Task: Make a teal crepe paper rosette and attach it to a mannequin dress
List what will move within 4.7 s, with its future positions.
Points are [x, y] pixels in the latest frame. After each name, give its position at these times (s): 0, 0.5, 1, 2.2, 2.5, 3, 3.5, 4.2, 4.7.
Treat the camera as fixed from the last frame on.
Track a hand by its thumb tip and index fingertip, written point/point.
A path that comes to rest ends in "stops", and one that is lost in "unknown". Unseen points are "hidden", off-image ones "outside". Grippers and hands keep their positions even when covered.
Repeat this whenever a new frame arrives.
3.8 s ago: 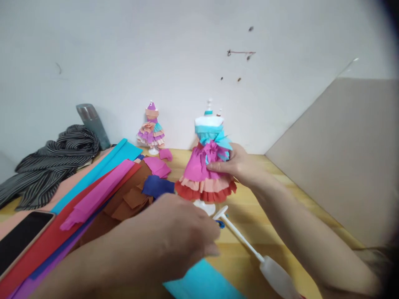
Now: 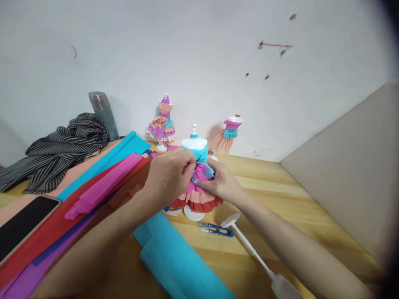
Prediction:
mannequin in teal and pink ruffled dress: [198, 177] [212, 169] [218, 173] stops
left hand: [189, 162]/[188, 171] [208, 159]/[207, 164] [212, 160]/[211, 168] [214, 165]/[211, 173] [208, 162]/[207, 171] [204, 161]/[207, 164] [210, 165]/[211, 167] [213, 164]/[209, 173] [212, 164]/[208, 171]
right hand: [193, 180]/[193, 171] [203, 173]/[208, 167] [221, 171]/[211, 155] [220, 172]/[226, 167] [222, 172]/[232, 174] [228, 169]/[228, 176] [226, 169]/[224, 173] [227, 169]/[227, 174] [230, 175]/[233, 173]

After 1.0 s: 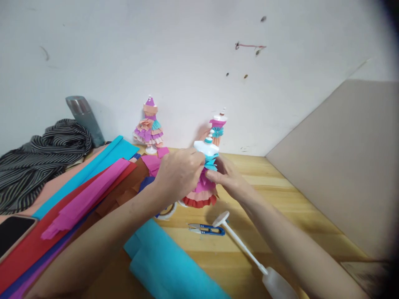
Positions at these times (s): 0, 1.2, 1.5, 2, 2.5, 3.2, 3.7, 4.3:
left hand: [197, 162]/[196, 170] [198, 166]/[197, 175] [193, 165]/[192, 173] [188, 164]/[191, 167] [194, 167]/[195, 169] [198, 166]/[194, 175] [196, 165]/[194, 173] [196, 169]/[197, 175]
right hand: [205, 173]/[196, 156] [205, 174]/[211, 168] [206, 174]/[216, 175] [212, 170]/[212, 177] [210, 170]/[208, 174] [211, 170]/[212, 175] [214, 176]/[216, 174] [202, 179]/[207, 183]

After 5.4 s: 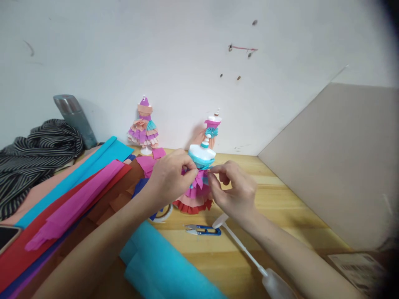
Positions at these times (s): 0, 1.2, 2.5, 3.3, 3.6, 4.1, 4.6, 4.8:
right hand: [213, 174]/[210, 180] [201, 172]/[201, 180] [202, 178]/[197, 181] [203, 178]/[198, 183] [201, 178]/[199, 182] [201, 180]/[201, 184] [204, 179]/[201, 187] [203, 179]/[200, 182]

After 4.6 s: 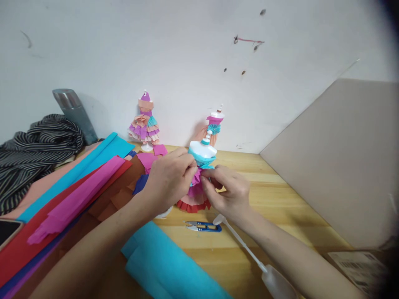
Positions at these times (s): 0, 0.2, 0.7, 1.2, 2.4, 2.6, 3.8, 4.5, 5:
left hand: [191, 166]/[190, 175] [191, 167]/[190, 175] [190, 166]/[188, 175] [190, 168]/[190, 176] [186, 167]/[186, 175] [191, 176]/[188, 180] [194, 170]/[190, 183] stops

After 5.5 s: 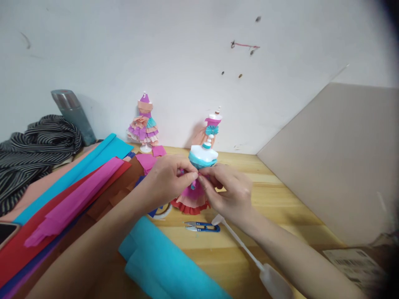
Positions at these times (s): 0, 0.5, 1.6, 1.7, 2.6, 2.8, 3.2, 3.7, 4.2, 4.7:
left hand: [193, 174]/[197, 180] [189, 175]/[188, 174] [186, 171]/[183, 177] [185, 172]/[183, 178] [195, 188]/[183, 193] [195, 184]/[184, 194] [193, 185]/[191, 200] [191, 176]/[184, 187] [189, 177]/[182, 190] [198, 180]/[178, 186]
right hand: [202, 175]/[199, 179] [206, 173]/[203, 178] [209, 168]/[208, 176] [210, 168]/[209, 176] [222, 177]/[220, 176] [211, 190]/[208, 191] [203, 188]/[201, 189] [198, 193]/[204, 194] [210, 180]/[210, 188] [212, 172]/[211, 176]

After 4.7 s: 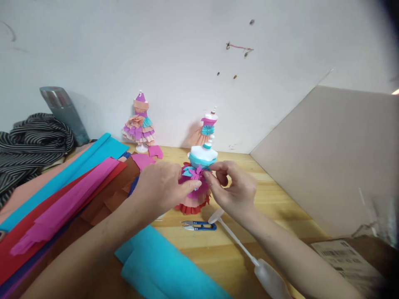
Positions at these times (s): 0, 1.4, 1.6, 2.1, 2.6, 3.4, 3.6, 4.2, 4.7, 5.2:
left hand: [195, 179]/[176, 186] [204, 181]/[205, 159] [201, 185]/[204, 162] [201, 181]/[204, 168] [200, 180]/[206, 164] unknown
right hand: [209, 171]/[208, 175] [204, 169]/[208, 150] [205, 169]/[208, 151] [203, 186]/[216, 141] [201, 174]/[205, 148] [208, 173]/[204, 147] [220, 170]/[206, 150] [205, 181]/[199, 174] [202, 182]/[198, 172] [197, 190]/[194, 173]

